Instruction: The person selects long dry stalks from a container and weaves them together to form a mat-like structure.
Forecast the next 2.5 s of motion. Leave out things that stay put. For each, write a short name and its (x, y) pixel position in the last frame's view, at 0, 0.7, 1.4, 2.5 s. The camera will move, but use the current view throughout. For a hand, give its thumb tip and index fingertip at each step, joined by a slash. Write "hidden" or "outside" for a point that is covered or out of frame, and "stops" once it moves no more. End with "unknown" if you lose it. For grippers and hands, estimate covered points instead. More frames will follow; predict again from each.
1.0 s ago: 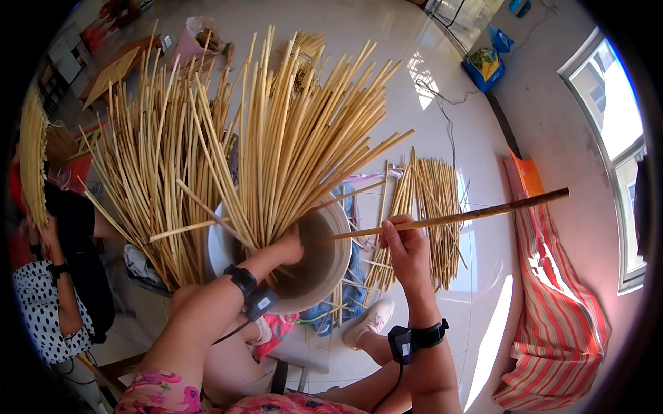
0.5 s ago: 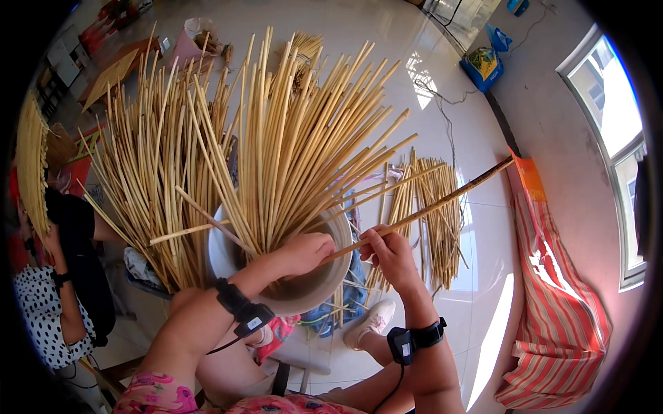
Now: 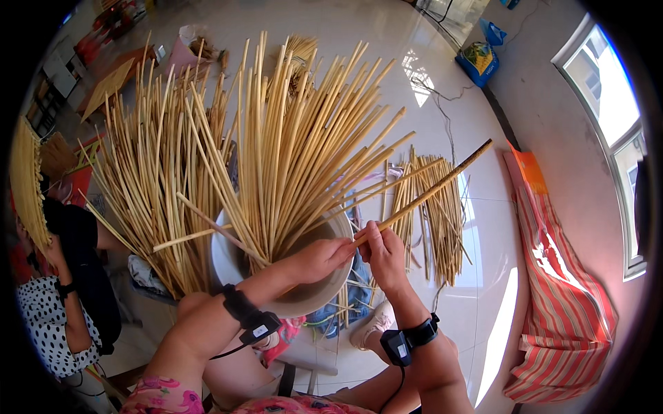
long dry stalk with dark brown end: (423, 198) (459, 212) hidden hidden
left hand: (352, 249)/(349, 257) (319, 245)/(322, 232) (209, 157)/(209, 159) (194, 244)/(189, 254)
right hand: (377, 221)/(364, 237) (460, 201)/(445, 215) (435, 201)/(412, 202) (404, 208)/(390, 219)

